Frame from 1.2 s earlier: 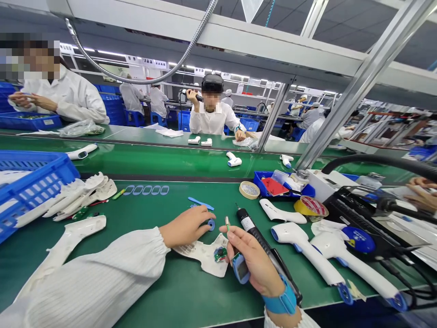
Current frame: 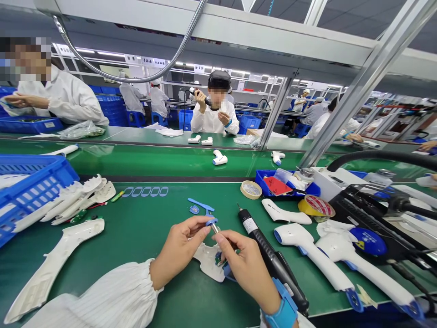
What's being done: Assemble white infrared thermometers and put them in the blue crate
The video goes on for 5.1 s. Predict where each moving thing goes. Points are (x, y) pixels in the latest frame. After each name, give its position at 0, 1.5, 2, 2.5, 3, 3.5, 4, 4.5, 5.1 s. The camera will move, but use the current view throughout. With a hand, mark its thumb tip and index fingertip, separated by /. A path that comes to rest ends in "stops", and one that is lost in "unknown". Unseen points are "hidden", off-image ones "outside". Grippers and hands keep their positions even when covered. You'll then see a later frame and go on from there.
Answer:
white thermometer shell half: (208, 261) (208, 261) (208, 261) (208, 261) (208, 261) (213, 259) (225, 280) (215, 269) (214, 271)
wired circuit board with blue display and sensor: (225, 261) (219, 257) (219, 258) (222, 263) (224, 267) (230, 260) (229, 255) (216, 243) (211, 238)
blue sensor ring: (211, 221) (207, 220) (208, 221) (208, 222) (210, 225) (228, 217) (228, 217) (205, 237) (195, 233)
left hand: (210, 227)/(214, 220) (205, 226)/(209, 216) (205, 229)/(211, 217) (206, 227)/(211, 219) (206, 232)/(213, 222) (206, 248)/(210, 221) (217, 275)/(227, 240) (213, 256)/(212, 234) (211, 254)/(210, 229)
right hand: (217, 235)/(211, 242) (217, 232)/(214, 237) (216, 233)/(215, 242) (216, 234)/(215, 241) (215, 234)/(214, 245) (231, 224)/(228, 230) (230, 226)/(225, 227) (220, 241)/(215, 241) (211, 240)/(206, 240)

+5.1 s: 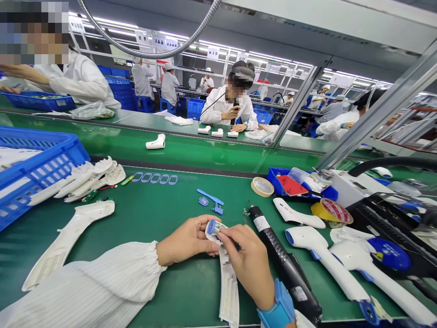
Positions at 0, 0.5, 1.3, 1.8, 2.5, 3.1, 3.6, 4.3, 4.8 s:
white thermometer shell half: (227, 267) (227, 268) (227, 271) (227, 270) (231, 276) (230, 275) (230, 283) (222, 261) (224, 249)
blue sensor ring: (212, 227) (212, 227) (213, 228) (216, 225) (224, 226) (219, 226) (216, 227) (204, 226) (194, 254)
left hand: (224, 249)/(222, 223) (223, 249)/(221, 224) (224, 245)/(223, 222) (222, 226)/(224, 223) (221, 232)/(228, 223) (220, 234)/(226, 221) (222, 226)/(221, 226) (217, 222)/(214, 216) (221, 229)/(223, 233)
right hand: (222, 234)/(217, 233) (221, 235)/(217, 235) (224, 236)/(219, 241) (222, 237)/(218, 241) (227, 240)/(221, 242) (224, 235)/(220, 239) (220, 237)/(218, 242) (232, 236)/(230, 224) (226, 252)/(224, 231)

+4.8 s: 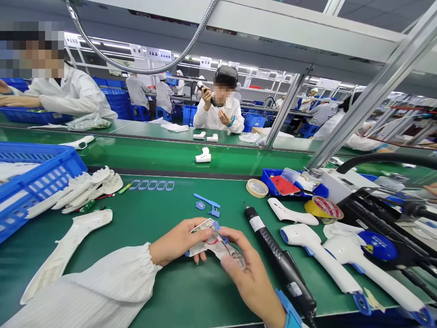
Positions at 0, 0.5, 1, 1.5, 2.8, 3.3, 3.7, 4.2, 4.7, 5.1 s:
white thermometer shell half: (220, 250) (216, 248) (209, 249) (219, 244) (226, 243) (215, 237) stops
wired circuit board with blue display and sensor: (212, 231) (213, 233) (208, 234) (207, 234) (212, 233) (204, 223) stops
left hand: (216, 230)/(219, 234) (217, 238)/(224, 226) (220, 236)/(223, 228) (220, 240)/(222, 231) (214, 234)/(215, 224) (213, 222)/(213, 220) (212, 219)/(212, 217) (211, 219)/(212, 216) (213, 223)/(211, 221) (211, 218)/(214, 219)
right hand: (221, 252)/(219, 232) (226, 244)/(218, 227) (223, 247)/(216, 228) (223, 245)/(214, 229) (225, 241)/(223, 225) (230, 230)/(222, 221) (233, 243)/(230, 238) (233, 241)/(231, 239) (232, 238)/(230, 241) (231, 239)/(231, 230)

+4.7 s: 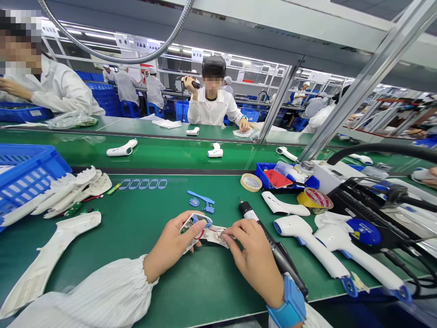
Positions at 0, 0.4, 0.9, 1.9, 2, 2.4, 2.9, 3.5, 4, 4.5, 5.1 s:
white thermometer shell half: (209, 235) (209, 236) (208, 235) (207, 231) (207, 231) (208, 233) (208, 235) (198, 243) (181, 222) (178, 219) (178, 219)
wired circuit board with blue display and sensor: (199, 220) (199, 220) (198, 219) (197, 217) (197, 217) (198, 219) (200, 220) (192, 226) (165, 215) stops
blue sensor ring: (180, 253) (179, 253) (180, 255) (180, 253) (180, 253) (180, 254) (182, 256) (171, 264) (150, 249) (153, 246) (153, 247)
left hand: (206, 220)/(205, 218) (204, 215)/(208, 216) (202, 215)/(207, 214) (201, 213)/(205, 212) (201, 213)/(205, 212) (202, 214)/(205, 215) (203, 214)/(206, 220) (200, 228)/(198, 227) (173, 217)/(173, 215) (171, 213)/(172, 212) (172, 213)/(173, 213)
right hand: (226, 234)/(224, 237) (225, 235)/(225, 226) (220, 228)/(216, 228) (224, 236)/(221, 235) (224, 235)/(221, 234) (224, 232)/(228, 229) (218, 231)/(219, 231) (209, 255)/(205, 237) (211, 213)/(208, 204) (214, 214)/(214, 211) (215, 219)/(215, 215)

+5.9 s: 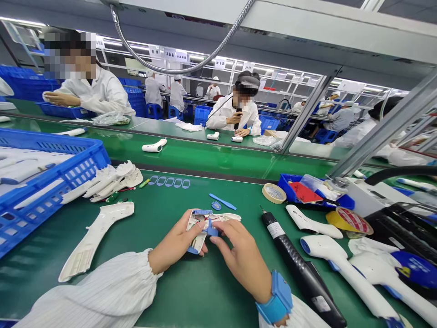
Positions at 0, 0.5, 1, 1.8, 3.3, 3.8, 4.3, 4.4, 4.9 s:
white thermometer shell half: (207, 223) (207, 224) (211, 225) (212, 218) (197, 220) (223, 229) (224, 235) (224, 235) (231, 241)
white thermometer shell half: (96, 233) (96, 233) (96, 233) (96, 233) (233, 261) (222, 242) (224, 241) (224, 241) (219, 246)
wired circuit board with blue display and sensor: (201, 216) (200, 218) (200, 220) (197, 215) (182, 214) (214, 219) (215, 221) (216, 221) (230, 237)
blue sensor ring: (193, 251) (195, 253) (196, 256) (192, 249) (166, 243) hidden hidden hidden hidden
blue trigger button: (212, 230) (213, 229) (208, 229) (209, 225) (191, 226) hidden hidden hidden hidden
left hand: (208, 218)/(207, 216) (211, 224)/(207, 215) (212, 230)/(207, 218) (202, 224)/(199, 205) (177, 200)/(194, 211) (205, 208)/(222, 222) (221, 242)/(218, 227) (221, 243)/(219, 227) (227, 258)/(223, 218)
right hand: (216, 235)/(210, 225) (216, 236)/(212, 225) (216, 241)/(209, 226) (224, 227)/(224, 215) (247, 252)/(243, 252) (243, 240)/(239, 238) (238, 241)/(235, 237) (238, 243)/(236, 237) (241, 251)/(243, 228)

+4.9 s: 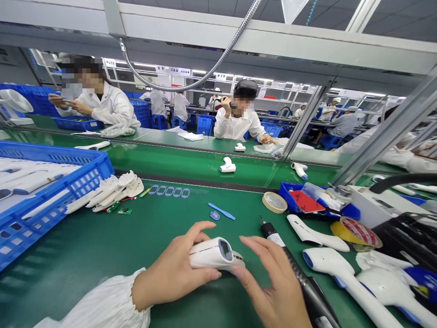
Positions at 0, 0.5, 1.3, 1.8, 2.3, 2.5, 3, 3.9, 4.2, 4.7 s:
white thermometer shell half: (225, 253) (223, 239) (198, 256) (180, 226) (194, 228) (196, 229) (202, 229) (226, 230) (225, 232) (202, 267)
white thermometer shell half: (215, 258) (223, 250) (194, 262) (176, 231) (193, 236) (195, 239) (203, 238) (227, 236) (225, 225) (206, 270)
wired circuit board with blue display and sensor: (225, 249) (210, 244) (189, 236) hidden hidden hidden hidden (200, 241) hidden hidden
blue trigger button: hidden hidden hidden (186, 229) hidden hidden hidden hidden (217, 228) (195, 266)
blue oval battery cap: (214, 215) (214, 215) (214, 215) (213, 221) (211, 232) (212, 234) (219, 232) (260, 228) (263, 241) outside
left hand: (220, 271)/(219, 228) (214, 257)/(223, 237) (187, 270)/(189, 225) (188, 210)/(188, 212) (203, 242)/(206, 223) (205, 244)/(209, 227) (211, 244)/(214, 225) (224, 248)/(220, 237) (195, 203)/(213, 213) (213, 205)/(207, 236)
right hand: (235, 264)/(238, 239) (237, 250)/(230, 234) (197, 287)/(197, 268) (212, 217)/(206, 213) (215, 226)/(208, 222) (216, 226)/(209, 222) (212, 239)/(207, 219) (224, 234)/(223, 224) (229, 239)/(240, 226) (142, 320)/outside

